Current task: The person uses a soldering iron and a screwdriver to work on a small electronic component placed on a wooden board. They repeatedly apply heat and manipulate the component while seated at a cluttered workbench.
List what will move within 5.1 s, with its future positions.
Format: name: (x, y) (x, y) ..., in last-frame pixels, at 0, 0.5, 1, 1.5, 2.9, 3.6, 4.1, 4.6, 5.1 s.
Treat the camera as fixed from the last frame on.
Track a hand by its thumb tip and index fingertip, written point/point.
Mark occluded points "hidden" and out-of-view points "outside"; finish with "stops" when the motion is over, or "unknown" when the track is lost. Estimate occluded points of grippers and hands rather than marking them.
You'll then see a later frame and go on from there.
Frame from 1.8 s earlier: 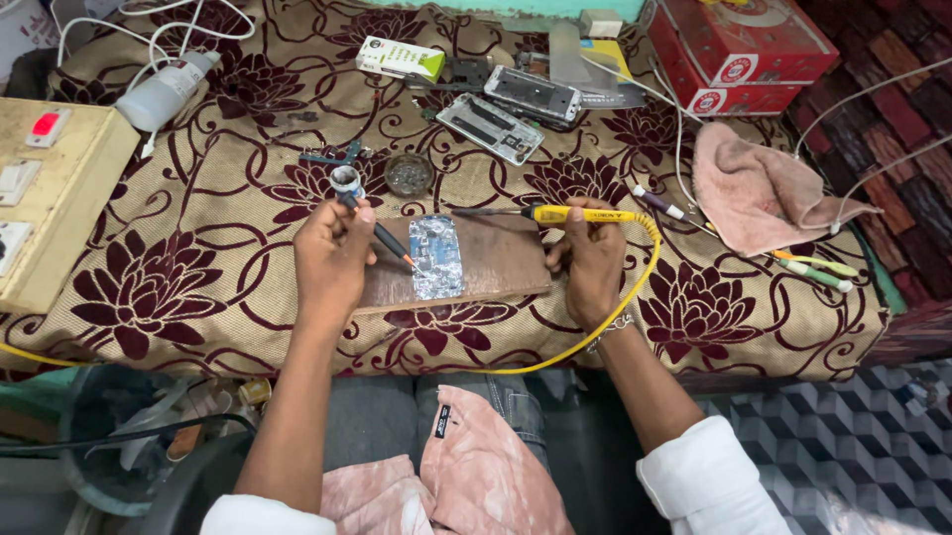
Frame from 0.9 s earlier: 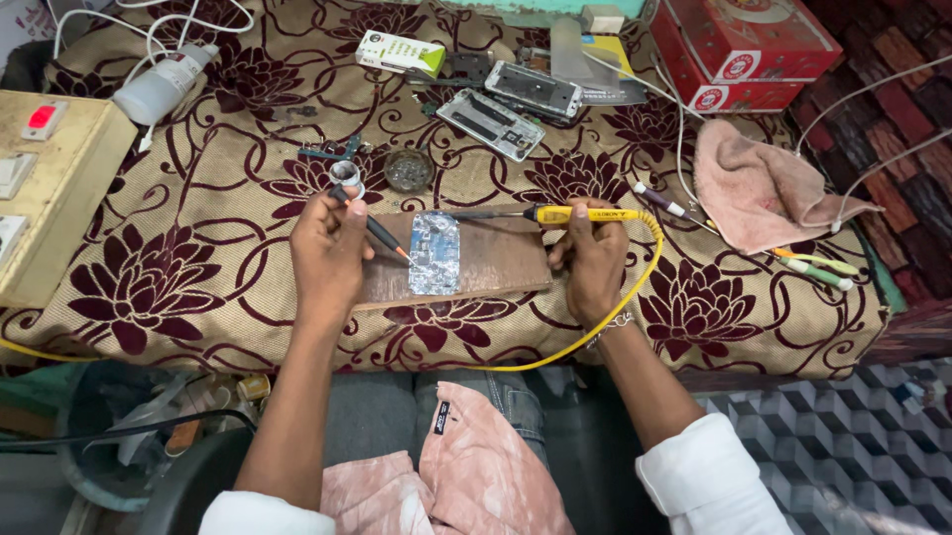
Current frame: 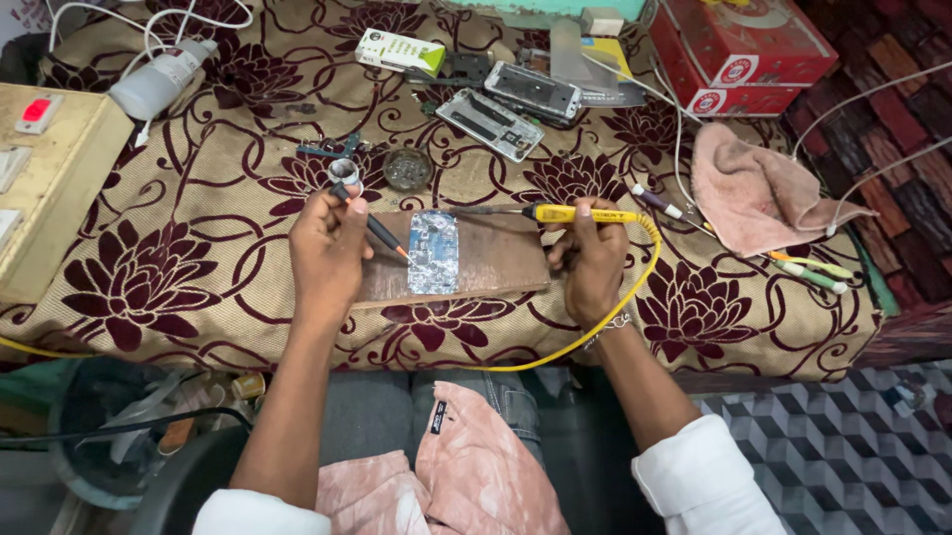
yellow soldering iron: (552, 214) (553, 215) (532, 217) (541, 226) (547, 246) (550, 240) (541, 238) stops
small blue circuit board: (433, 253) (433, 253) (433, 253) (433, 253) (433, 268) (425, 266) stops
right hand: (586, 204)/(577, 207) (589, 205)/(578, 212) (561, 215)/(547, 214) (575, 215)/(560, 220) (596, 211)/(563, 234) (594, 207)/(567, 229) (581, 208)/(558, 236) (581, 206)/(558, 244) (582, 206)/(558, 245)

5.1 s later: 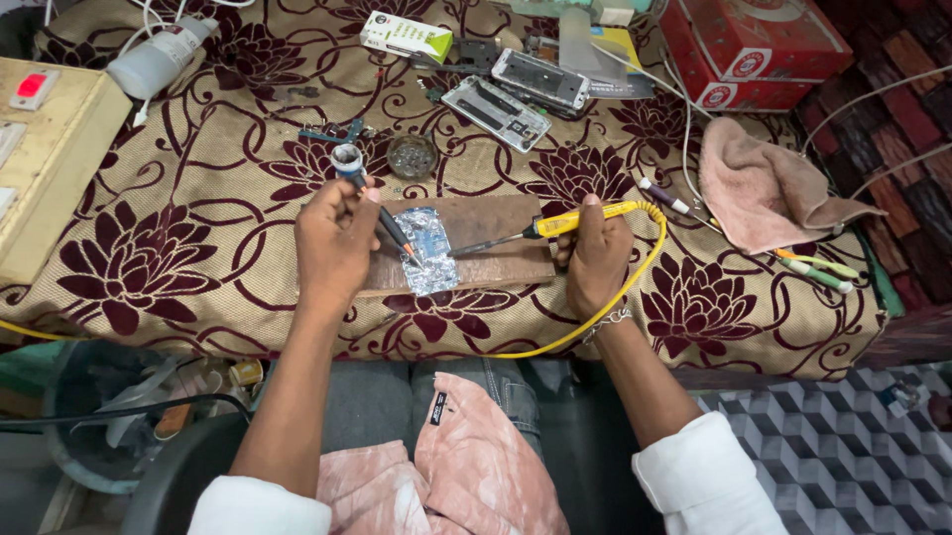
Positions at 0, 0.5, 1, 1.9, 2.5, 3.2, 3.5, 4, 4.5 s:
yellow soldering iron: (552, 224) (542, 227) (530, 226) (545, 219) (542, 220) (539, 224) (540, 229) (543, 226) (545, 223)
right hand: (592, 195)/(567, 235) (582, 198)/(558, 237) (567, 202)/(548, 238) (584, 196)/(563, 230) (580, 196)/(560, 222) (578, 199)/(562, 216) (578, 206)/(562, 217) (583, 205)/(568, 214) (584, 201)/(571, 211)

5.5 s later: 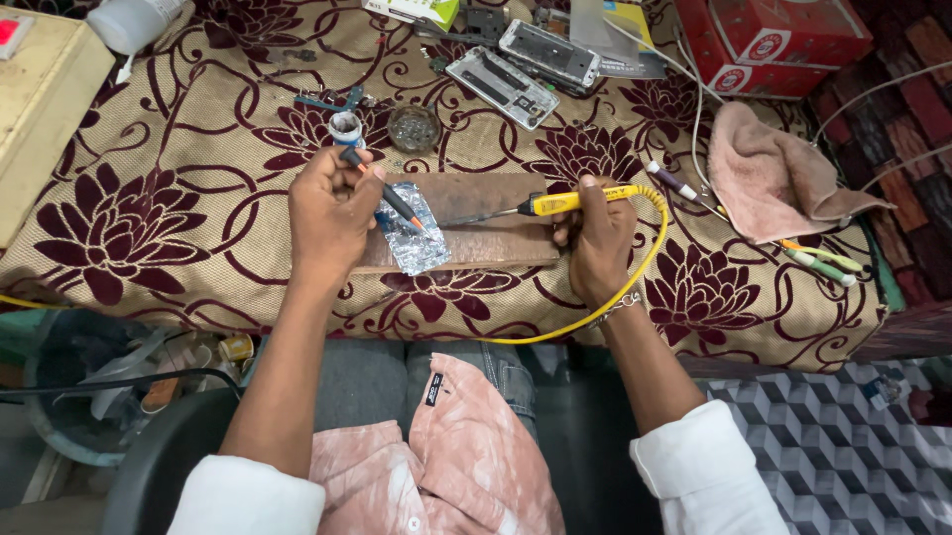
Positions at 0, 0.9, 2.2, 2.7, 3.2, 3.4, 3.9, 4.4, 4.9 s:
yellow soldering iron: (549, 204) (532, 198) (515, 193) (516, 193) (522, 192) (536, 194) (544, 206) (536, 205) (531, 210)
right hand: (590, 179)/(575, 199) (570, 185)/(549, 189) (549, 195)/(537, 183) (552, 193)/(538, 184) (564, 186)/(544, 186) (590, 175)/(556, 189) (595, 171)/(561, 197) (579, 174)/(554, 202) (568, 184)/(557, 210)

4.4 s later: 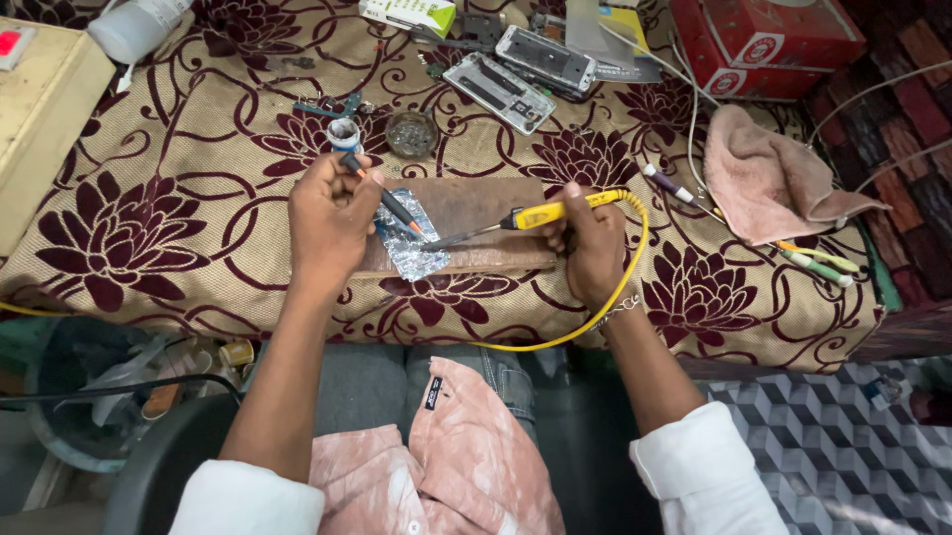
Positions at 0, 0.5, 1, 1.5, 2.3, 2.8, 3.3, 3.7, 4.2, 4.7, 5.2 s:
yellow soldering iron: (531, 217) (526, 221) (538, 209) (515, 197) (516, 192) (534, 215) (531, 211) (529, 213) (527, 210) (550, 207) (539, 208)
black and orange screwdriver: (387, 198) (385, 201) (357, 196) (330, 186) (364, 190) (387, 221) (377, 214) (376, 217) (370, 213) (365, 195) (362, 194)
small blue circuit board: (409, 236) (405, 238) (417, 223) (405, 212) (405, 212) (421, 238) (418, 229) (417, 232) (412, 223) (408, 220) (402, 218)
left hand: (377, 178)/(372, 169) (374, 179)/(367, 170) (347, 191)/(333, 177) (305, 201)/(306, 192) (344, 171)/(349, 184) (371, 191)/(368, 217) (358, 188)/(360, 204) (357, 191)/(359, 209) (347, 186)/(351, 200) (351, 185)/(348, 187) (347, 180)/(347, 192)
right hand: (572, 187)/(549, 214) (563, 197)/(552, 222) (580, 187)/(565, 213) (549, 181)/(533, 193) (551, 192)/(539, 175) (562, 204)/(557, 196) (560, 199)/(554, 193) (558, 203)/(552, 198) (556, 199)/(551, 192) (587, 195)/(579, 190) (585, 186)/(561, 197)

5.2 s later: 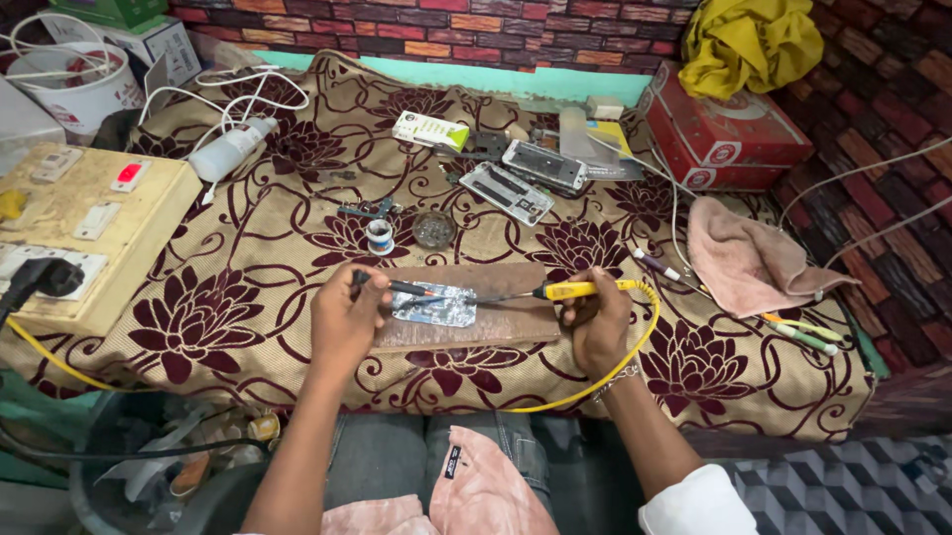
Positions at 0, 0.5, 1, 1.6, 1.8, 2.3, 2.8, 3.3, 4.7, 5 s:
small blue circuit board: (433, 305) (444, 308) (451, 313) stops
left hand: (387, 274)/(384, 283) (400, 282)/(387, 287) (401, 284)/(388, 287) (400, 282)/(388, 283) (403, 282)/(390, 285) (402, 284)/(391, 282) (399, 283)/(392, 286) (402, 284)/(393, 287) stops
right hand: (601, 270)/(579, 281) (624, 268)/(584, 273) (597, 267)/(570, 281) (594, 268)/(569, 277) (592, 267)/(569, 277) (584, 270)/(566, 277) (582, 272)/(563, 280) (582, 275)/(565, 282) stops

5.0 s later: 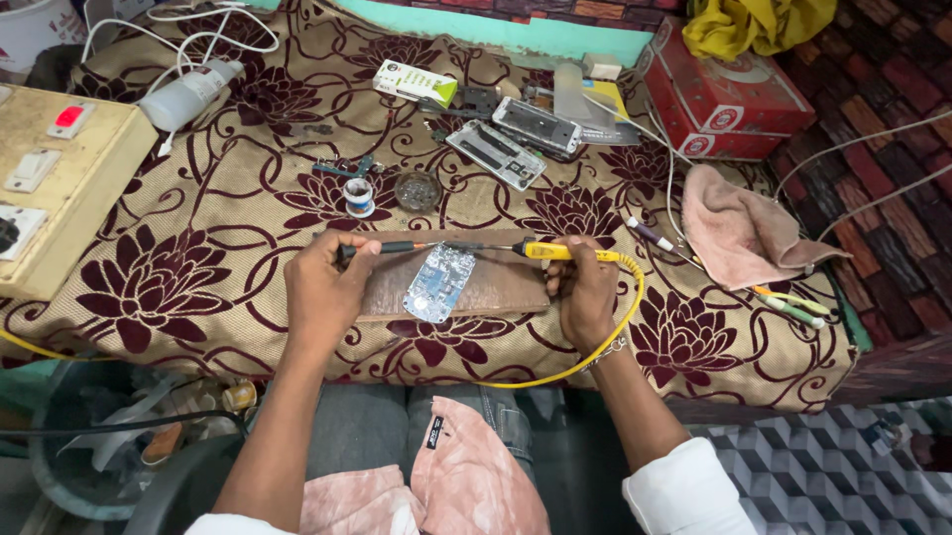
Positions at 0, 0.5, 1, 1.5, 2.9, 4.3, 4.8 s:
black and orange screwdriver: (388, 247) (387, 244) (374, 240) (370, 261) (378, 249) stops
left hand: (374, 245)/(366, 248) (372, 243)/(364, 248) (366, 244)/(362, 244) (362, 236)/(328, 269) (364, 241)/(354, 253) (358, 229)/(356, 252) (364, 233)/(365, 249)
right hand: (576, 239)/(557, 246) (575, 237)/(555, 244) (570, 238)/(553, 245) (565, 237)/(549, 244) (584, 227)/(552, 246) (543, 250)/(541, 247) (548, 248)/(543, 249)

